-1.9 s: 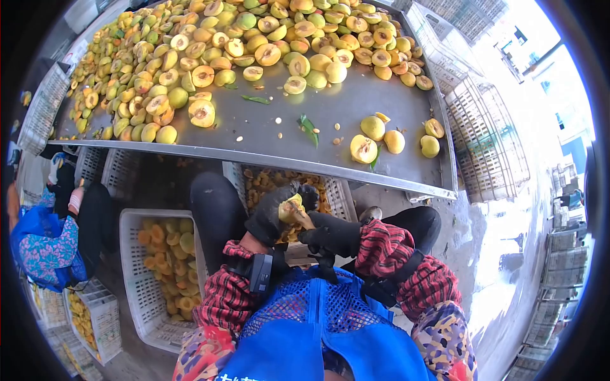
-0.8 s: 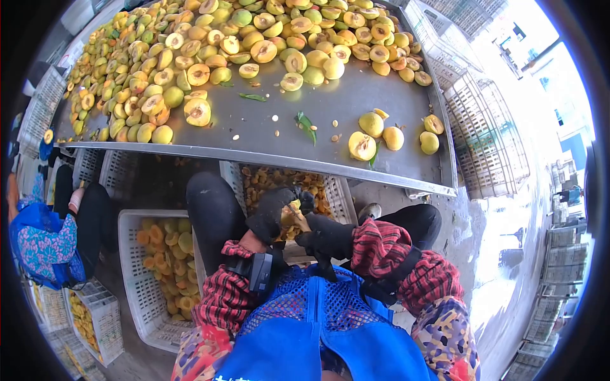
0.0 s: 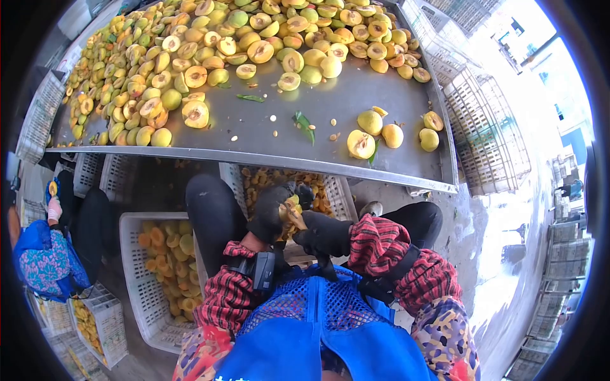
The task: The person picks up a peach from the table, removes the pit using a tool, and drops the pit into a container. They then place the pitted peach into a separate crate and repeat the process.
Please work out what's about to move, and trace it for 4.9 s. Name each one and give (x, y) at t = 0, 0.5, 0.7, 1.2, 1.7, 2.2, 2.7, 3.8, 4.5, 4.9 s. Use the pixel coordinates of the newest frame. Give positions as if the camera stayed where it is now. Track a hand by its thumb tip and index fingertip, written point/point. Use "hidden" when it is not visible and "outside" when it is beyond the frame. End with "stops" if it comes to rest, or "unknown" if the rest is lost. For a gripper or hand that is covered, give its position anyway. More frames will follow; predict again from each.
wooden-handled pitting tool: (296, 219) (297, 214) (293, 212) (286, 212) (287, 214) (281, 214) (315, 237) (376, 212) (332, 191) (322, 187)
yellow peach half: (290, 207) (288, 203) (289, 198) (286, 196) (286, 199) (278, 192) (235, 202) hidden hidden hidden
yellow peach half: (360, 144) (360, 144) (360, 144) (360, 144) (360, 144) (360, 144) (360, 144) (366, 139) (303, 178) (302, 179)
left hand: (297, 204)/(298, 193) (293, 195)/(299, 186) (282, 190)/(291, 179) (277, 190)/(279, 180) (285, 190)/(288, 183) (276, 189)/(270, 179) (217, 188)/(229, 170) (372, 137)/(370, 129) (284, 155)/(308, 147) (283, 157)/(306, 150)
right hand: (296, 238)/(301, 236) (295, 233)/(297, 232) (286, 229)/(289, 229) (279, 229)/(279, 230) (281, 227)/(284, 233) (272, 230)/(276, 228) (316, 242)/(320, 239) (369, 223)/(363, 217) (331, 210)/(334, 198) (323, 204)/(326, 197)

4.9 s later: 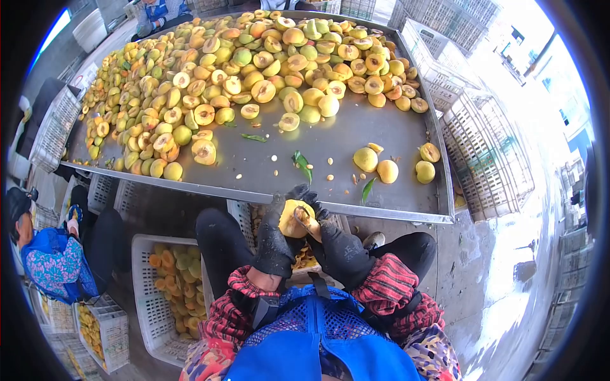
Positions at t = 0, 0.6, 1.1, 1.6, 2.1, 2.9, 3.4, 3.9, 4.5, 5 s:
wooden-handled pitting tool: (311, 226) (305, 233) (305, 237) (301, 241) (294, 236) (299, 233) (316, 247) (318, 246) (321, 245) (342, 229)
yellow peach half: (295, 218) (295, 223) (293, 222) (292, 227) (292, 217) (301, 221) (204, 225) hidden hidden hidden
yellow peach half: (365, 159) (365, 159) (365, 159) (365, 159) (365, 159) (365, 159) (365, 159) (365, 159) (349, 158) (309, 200)
left hand: (278, 198)/(300, 192) (298, 218)/(296, 208) (297, 221)/(292, 203) (296, 227)/(296, 210) (290, 219)/(282, 203) (297, 216)/(300, 200) (214, 228)/(189, 209) (326, 163)/(336, 146) (354, 138)/(376, 144) (300, 174)/(327, 172)
right hand: (311, 241)/(316, 234) (309, 250)/(306, 236) (303, 258)/(302, 249) (301, 262)/(303, 259) (291, 252)/(286, 256) (299, 244)/(286, 249) (315, 261)/(318, 257) (318, 267)/(321, 263) (325, 259)/(324, 253) (340, 250)/(340, 240)

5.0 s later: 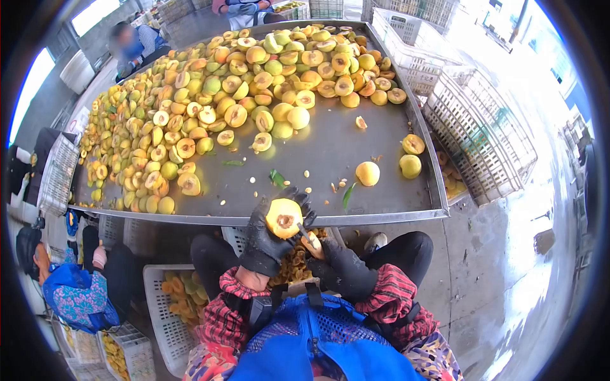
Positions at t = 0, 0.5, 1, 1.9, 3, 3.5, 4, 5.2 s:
wooden-handled pitting tool: (312, 244) (299, 240) (294, 245) (284, 245) (273, 249) (268, 251) (276, 258) hidden
yellow peach half: (284, 218) (286, 229) (288, 232) (282, 227) (276, 227) (270, 228) (277, 238) hidden
left hand: (263, 197)/(292, 189) (259, 210)/(288, 199) (275, 216)/(289, 212) (264, 210)/(277, 207) (258, 219)/(268, 211) (247, 218)/(266, 207) (269, 228)/(277, 224) (337, 180)/(344, 158)
right hand: (312, 265)/(312, 255) (300, 258)/(304, 251) (298, 259)/(302, 255) (285, 265)/(293, 252) (267, 265)/(272, 268) (263, 266)/(263, 268) (277, 280)/(281, 271) (317, 280)/(322, 274)

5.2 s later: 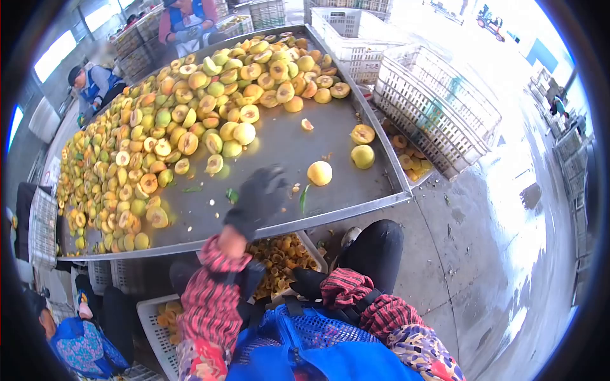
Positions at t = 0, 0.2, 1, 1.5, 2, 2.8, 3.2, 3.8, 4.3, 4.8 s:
wooden-handled pitting tool: hidden hidden (267, 258) (259, 259) (274, 252) (255, 264) (247, 262) (249, 265) (247, 271) (254, 277)
yellow peach half: (319, 172) (326, 173) (247, 242) (250, 248) (232, 245) (236, 256) (243, 258) (243, 262) (239, 266) (246, 269)
left hand: (280, 187)/(282, 164) (334, 179)/(335, 160) (221, 227)/(250, 219) (224, 233)/(251, 225) (216, 249)/(238, 230) (235, 256)/(238, 236) (221, 244)/(239, 234) (248, 259)/(248, 241) (243, 266)/(247, 252) (244, 263)/(251, 253)
right hand: (292, 287)/(297, 279) (295, 282)/(300, 274) (269, 279)/(274, 269) (261, 279)/(268, 267) (269, 272)/(270, 261) (262, 280)/(260, 270) (258, 278)/(255, 266) (255, 277)/(245, 262) (257, 291)/(257, 276) (259, 295)/(260, 287)

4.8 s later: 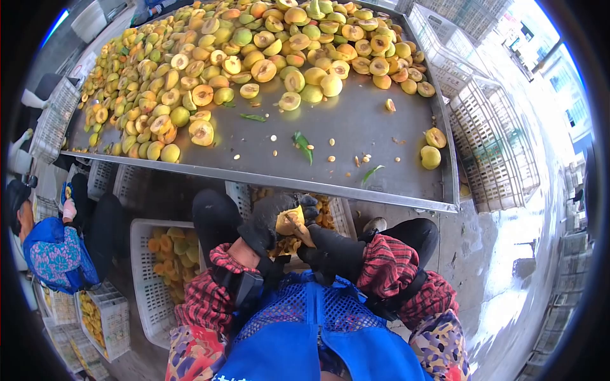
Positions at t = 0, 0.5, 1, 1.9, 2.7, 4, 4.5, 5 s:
wooden-handled pitting tool: (302, 232) (294, 228) (321, 220) (320, 243) (352, 177) (311, 215) (303, 220) (298, 220)
yellow peach half: (290, 221) (287, 211) (255, 216) hidden hidden hidden hidden hidden
yellow peach half: (201, 132) (201, 132) (201, 132) (209, 127) (326, 196) (295, 207) (290, 207) (287, 205)
left hand: (301, 215)/(312, 206) (292, 211)/(290, 198) (241, 199)/(256, 182) (210, 120)/(203, 118) (306, 176)/(318, 166) (276, 185)/(306, 178) (303, 205)/(304, 198) (302, 202)/(301, 193)
right hand: (302, 253)/(303, 245) (292, 247)/(288, 248) (316, 239)/(310, 243) (323, 254)/(326, 251) (344, 191)/(333, 187) (314, 240)/(306, 210) (307, 245)/(309, 229) (300, 241)/(307, 231)

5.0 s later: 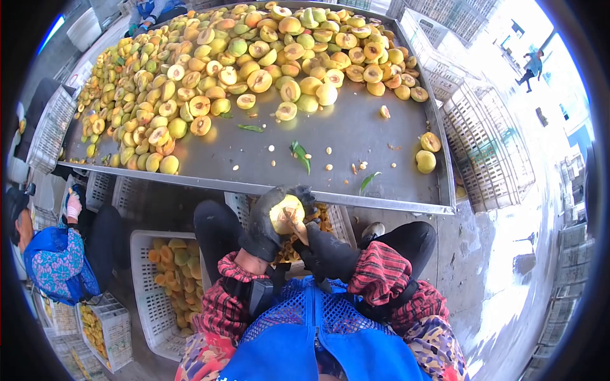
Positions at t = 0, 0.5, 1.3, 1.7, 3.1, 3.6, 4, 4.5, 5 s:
wooden-handled pitting tool: (298, 229) (298, 233) (298, 238) (291, 239) (286, 241) (284, 239) (297, 239) (312, 244) (320, 247)
yellow peach half: (287, 214) (285, 219) (283, 228) (281, 222) (280, 221) (278, 218) (263, 213) (167, 251) hidden
left hand: (302, 211)/(301, 202) (294, 222)/(295, 211) (294, 227)/(302, 217) (292, 221)/(288, 208) (286, 220)/(280, 203) (278, 214)/(279, 198) (249, 202)/(266, 184) (158, 231)/(158, 233) (282, 103)/(272, 102)
right hand: (302, 249)/(308, 238) (300, 258)/(301, 248) (304, 262)/(306, 248) (288, 259)/(289, 257) (285, 261)/(281, 259) (282, 255)/(276, 258) (296, 258)/(292, 259) (328, 271)/(331, 265) (322, 262)/(323, 255)

